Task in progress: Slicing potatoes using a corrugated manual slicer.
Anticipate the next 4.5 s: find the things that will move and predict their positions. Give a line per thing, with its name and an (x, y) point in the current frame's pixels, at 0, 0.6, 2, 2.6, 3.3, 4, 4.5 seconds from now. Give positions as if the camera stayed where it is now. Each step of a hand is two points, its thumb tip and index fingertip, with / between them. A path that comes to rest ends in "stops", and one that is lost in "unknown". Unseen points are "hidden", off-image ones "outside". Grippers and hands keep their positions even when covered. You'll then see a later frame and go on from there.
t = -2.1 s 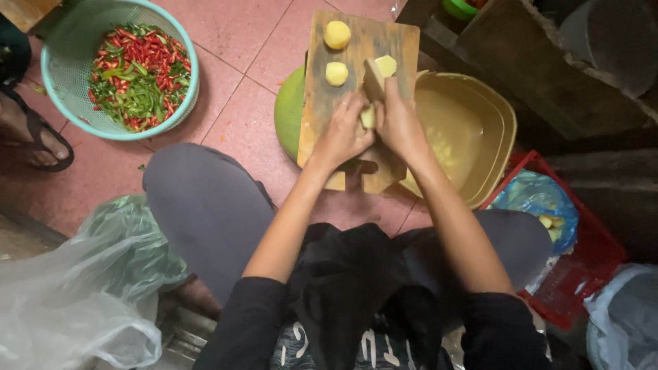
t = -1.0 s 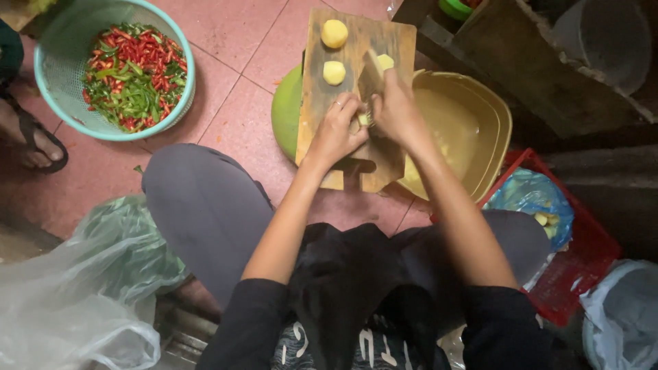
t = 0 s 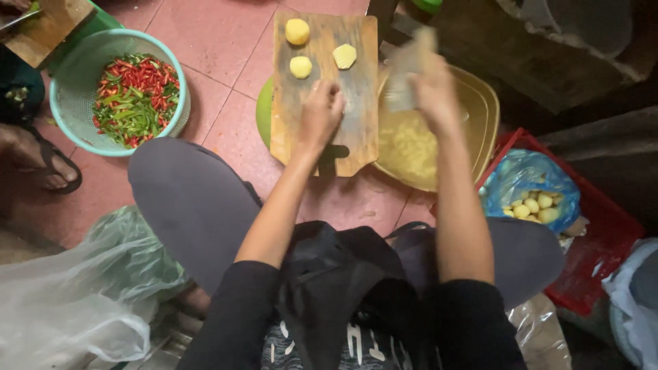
corrugated slicer with wooden handle: (409, 72) (471, 114) (330, 56) (366, 53) (354, 46) (340, 49) (430, 103)
flat-cut potato half: (344, 56) (344, 56) (319, 86) (342, 80) (338, 74) (335, 83) hidden
left hand: (339, 94)/(336, 90) (424, 8)/outside (324, 92)/(323, 78) (337, 90)/(337, 69) (336, 82)/(335, 78) (335, 88)/(337, 73) (379, 79)/(380, 74)
right hand: (413, 77)/(418, 55) (470, 111)/(465, 108) (334, 64)/(342, 51) (368, 58)/(377, 39) (357, 56)/(363, 39) (345, 65)/(351, 50) (434, 103)/(447, 88)

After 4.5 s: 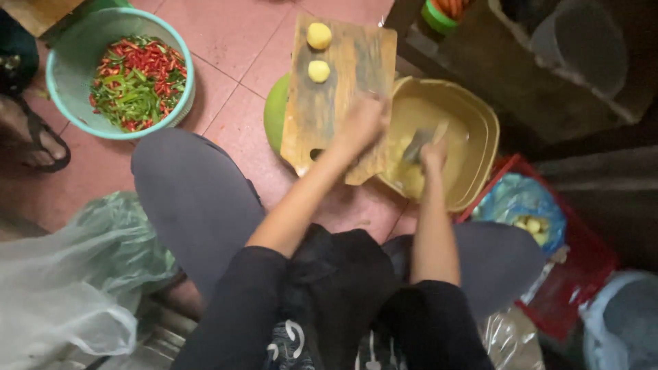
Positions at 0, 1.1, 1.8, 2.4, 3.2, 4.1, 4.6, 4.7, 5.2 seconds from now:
corrugated slicer with wooden handle: (425, 143) (418, 93) (340, 82) (442, 88) (367, 86) (360, 90) (349, 77) (350, 76) (376, 91)
small peeled potato: (319, 71) (351, 111) (332, 116) (357, 111) (353, 122) (350, 126) (347, 115) (347, 116) (357, 115)
left hand: (382, 118)/(383, 113) (348, 122)/(349, 95) (336, 116)/(341, 102) (359, 116)/(350, 87) (349, 123)/(352, 114) (348, 128)/(350, 120) (347, 124)/(348, 103) (349, 126)/(350, 98) (353, 110)/(353, 91)
right hand: (428, 143)/(441, 131) (415, 106)/(428, 92) (347, 102)/(353, 88) (445, 89)/(450, 74) (369, 95)/(379, 86) (362, 104)/(372, 94) (350, 100)/(358, 86) (352, 94)/(360, 85) (380, 94)/(387, 82)

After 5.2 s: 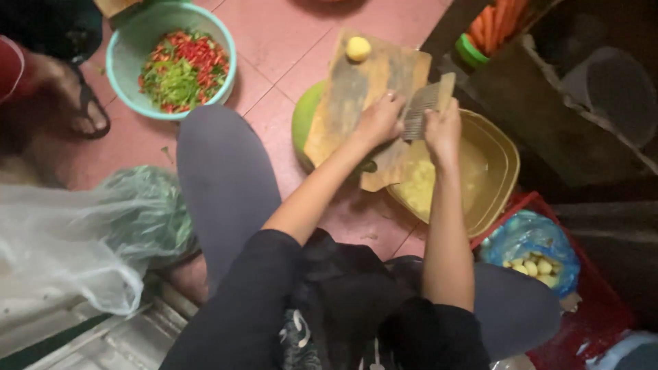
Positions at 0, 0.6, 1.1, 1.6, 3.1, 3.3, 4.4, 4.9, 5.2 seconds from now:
corrugated slicer with wooden handle: (427, 107) (436, 102) (471, 165) (504, 134) (388, 62) (385, 62) (405, 48) (378, 77) (366, 79)
round peeled potato: (358, 48) (358, 48) (358, 48) (387, 43) (372, 89) (372, 88) (370, 105) stops
left hand: (401, 122)/(403, 104) (419, 137)/(412, 115) (454, 82)/(459, 76) (372, 33)/(389, 38) (375, 97)/(374, 93) (374, 98)/(374, 95) (371, 123)/(371, 100) (366, 109)/(366, 103) (365, 110)/(367, 102)
right hand: (430, 110)/(438, 100) (429, 123)/(436, 99) (469, 166)/(479, 159) (496, 137)/(514, 127) (391, 80)/(400, 57) (387, 85)/(397, 71) (405, 55)/(405, 42) (381, 93)/(392, 87) (375, 96)/(380, 90)

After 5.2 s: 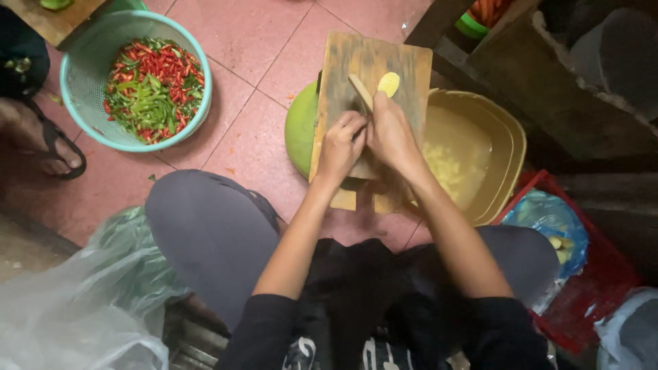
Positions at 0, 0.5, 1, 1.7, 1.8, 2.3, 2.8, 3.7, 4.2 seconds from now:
corrugated slicer with wooden handle: (361, 95) (423, 96) (406, 107) (387, 102) (396, 103) (384, 98) (367, 101) (446, 164) (482, 130)
left hand: (364, 128)/(365, 120) (357, 136)/(369, 119) (374, 147)/(374, 123) (369, 143)/(370, 134) (368, 140)/(369, 133) (369, 138)/(372, 126) (370, 136)/(372, 124) (466, 127)/(471, 110) (383, 108)/(382, 79)
right hand: (374, 112)/(378, 105) (422, 111)/(428, 97) (407, 120)/(420, 105) (393, 121)/(401, 102) (394, 121)/(404, 104) (389, 117)/(397, 99) (376, 123)/(380, 105) (441, 161)/(443, 157) (475, 135)/(488, 130)

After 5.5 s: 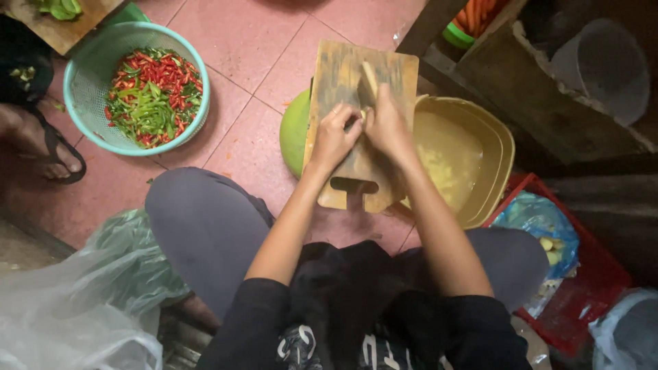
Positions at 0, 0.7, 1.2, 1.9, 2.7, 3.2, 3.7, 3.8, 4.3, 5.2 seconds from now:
corrugated slicer with wooden handle: (367, 86) (448, 95) (395, 96) (383, 97) (372, 103) (365, 97) (456, 167) (434, 167) (439, 144) (453, 136)
oval potato half: (362, 115) (379, 125) (374, 134) (368, 128) (366, 126) (366, 126) hidden hidden hidden hidden
left hand: (360, 123)/(356, 119) (385, 126)/(372, 103) (372, 138)/(370, 119) (367, 134)/(368, 124) (364, 137)/(363, 129) (362, 134)/(362, 118) (426, 156)/(434, 139) (416, 152)/(423, 142) (495, 236)/(499, 237) (532, 168)/(536, 177)
right hand: (368, 107)/(377, 96) (449, 101)/(452, 91) (396, 111)/(406, 101) (384, 113)/(394, 99) (375, 121)/(383, 110) (372, 117)/(376, 104) (445, 169)/(451, 160) (429, 180)/(437, 172) (479, 167)/(464, 159) (499, 150)/(493, 147)

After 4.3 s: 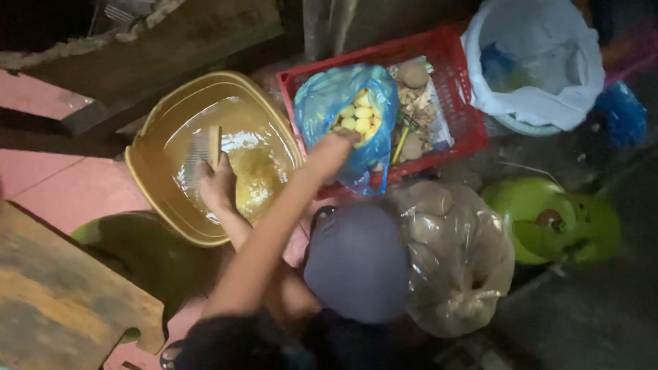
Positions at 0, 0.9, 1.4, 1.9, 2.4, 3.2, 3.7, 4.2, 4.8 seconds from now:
corrugated slicer with wooden handle: (204, 157) (203, 138) (165, 155) (112, 191) (134, 167) (46, 222) (51, 234) (63, 232) (80, 207)
large peeled potato: hidden (224, 172) (117, 274) (65, 292) (65, 292) (65, 292) (71, 271) (71, 280) (62, 286)
left hand: (343, 144)/(348, 139) (224, 142)/(250, 130) (116, 237)/(124, 229) (97, 309)/(74, 308) (233, 361)/(248, 334) (58, 278)/(70, 277) (97, 249)/(84, 248) (100, 253)/(85, 253) (117, 253)/(66, 254)
right hand: (254, 128)/(243, 132) (242, 103)/(241, 101) (166, 164)/(158, 140) (119, 201)/(108, 185) (135, 177)/(128, 154) (62, 226)/(36, 205) (67, 238)/(53, 222) (93, 235)/(78, 224) (86, 211)/(78, 191)

